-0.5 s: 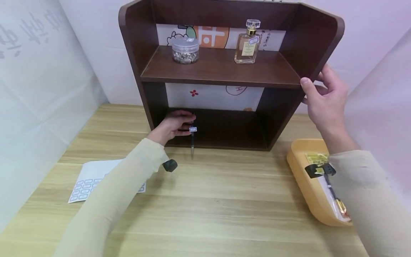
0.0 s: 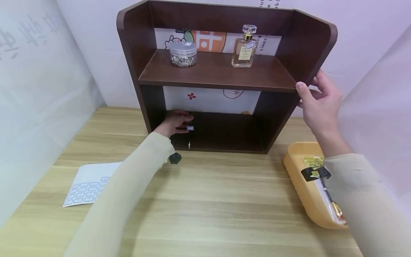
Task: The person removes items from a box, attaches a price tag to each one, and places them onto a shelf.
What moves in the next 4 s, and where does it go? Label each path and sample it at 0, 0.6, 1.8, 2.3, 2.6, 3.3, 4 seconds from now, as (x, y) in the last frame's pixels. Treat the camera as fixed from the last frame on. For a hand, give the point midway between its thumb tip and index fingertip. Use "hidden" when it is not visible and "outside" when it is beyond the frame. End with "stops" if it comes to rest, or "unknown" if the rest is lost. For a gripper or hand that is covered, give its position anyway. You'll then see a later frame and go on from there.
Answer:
left hand: (196, 116) (192, 118) (192, 118) (203, 112) (215, 124) (259, 158) (319, 172)
right hand: (305, 75) (305, 76) (305, 76) (305, 76) (305, 75) (307, 79) (343, 141)

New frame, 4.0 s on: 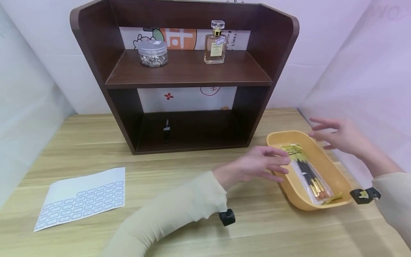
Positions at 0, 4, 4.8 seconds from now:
yellow and clear pack of paintbrushes: (308, 175) (316, 167) (309, 162)
left hand: (294, 160) (318, 164) (310, 153)
right hand: (313, 127) (330, 155) (328, 155)

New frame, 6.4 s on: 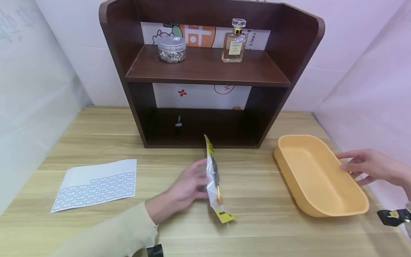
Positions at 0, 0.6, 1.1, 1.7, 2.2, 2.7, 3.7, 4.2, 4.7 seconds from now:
yellow and clear pack of paintbrushes: (214, 179) (200, 186) (199, 189) (199, 193) stops
white sheet of blue-bordered labels: (97, 183) (97, 183) (97, 183) (97, 183) (97, 183) (97, 183) (99, 183) (105, 188) (118, 183)
left hand: (213, 170) (197, 173) (194, 182) (188, 181) (159, 182) (115, 181) (92, 194) (90, 186) (105, 169)
right hand: (342, 162) (340, 153) (314, 141) (278, 143) (247, 146) (225, 144) (182, 157) (176, 159) (172, 161)

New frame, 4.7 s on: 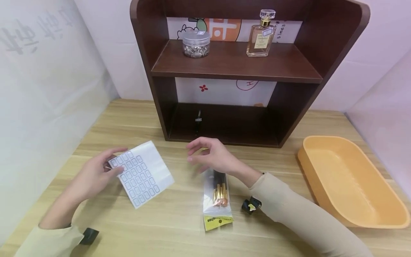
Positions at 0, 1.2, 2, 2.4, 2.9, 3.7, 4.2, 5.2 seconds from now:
white sheet of blue-bordered labels: (141, 173) (190, 166) (193, 172) (197, 173) (199, 173) (197, 173) (198, 174) (196, 161)
small price sticker: hidden (191, 153) (194, 155) (198, 154) (199, 155) (198, 155) (199, 155) (198, 149)
left hand: (129, 159) (183, 157) (188, 159) (191, 160) (194, 160) (193, 160) (194, 160) (193, 155)
right hand: (191, 156) (199, 153) (201, 153) (204, 153) stops

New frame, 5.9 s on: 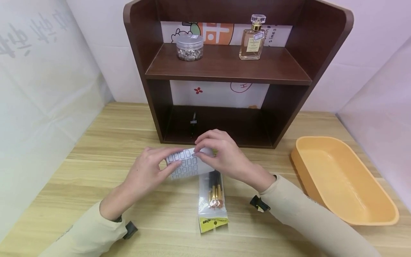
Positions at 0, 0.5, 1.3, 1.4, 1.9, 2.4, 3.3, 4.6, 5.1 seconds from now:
white sheet of blue-bordered labels: (190, 162) (173, 157) (121, 165) (118, 166) (107, 172) (106, 179) (103, 178) stops
small price sticker: (194, 152) (204, 147) (216, 153) (216, 154) (218, 160) (218, 165) (218, 170) (215, 176) (214, 177)
left hand: (187, 157) (166, 152) (112, 160) (107, 161) (93, 167) (94, 177) (150, 182) (207, 190) (208, 191)
right hand: (200, 155) (211, 147) (223, 153) (224, 155) (225, 162) (225, 166) (227, 170) (223, 178) (222, 178)

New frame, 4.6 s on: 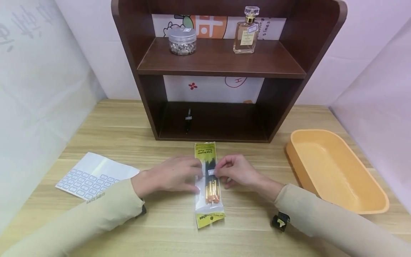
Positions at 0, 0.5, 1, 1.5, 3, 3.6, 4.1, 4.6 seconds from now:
left hand: (203, 187) (204, 187) (207, 186) (205, 186) (207, 185) (204, 172) (195, 163) (198, 164)
right hand: (219, 173) (218, 174) (218, 173) (220, 172) (229, 172) (251, 148) (299, 109) (325, 70)

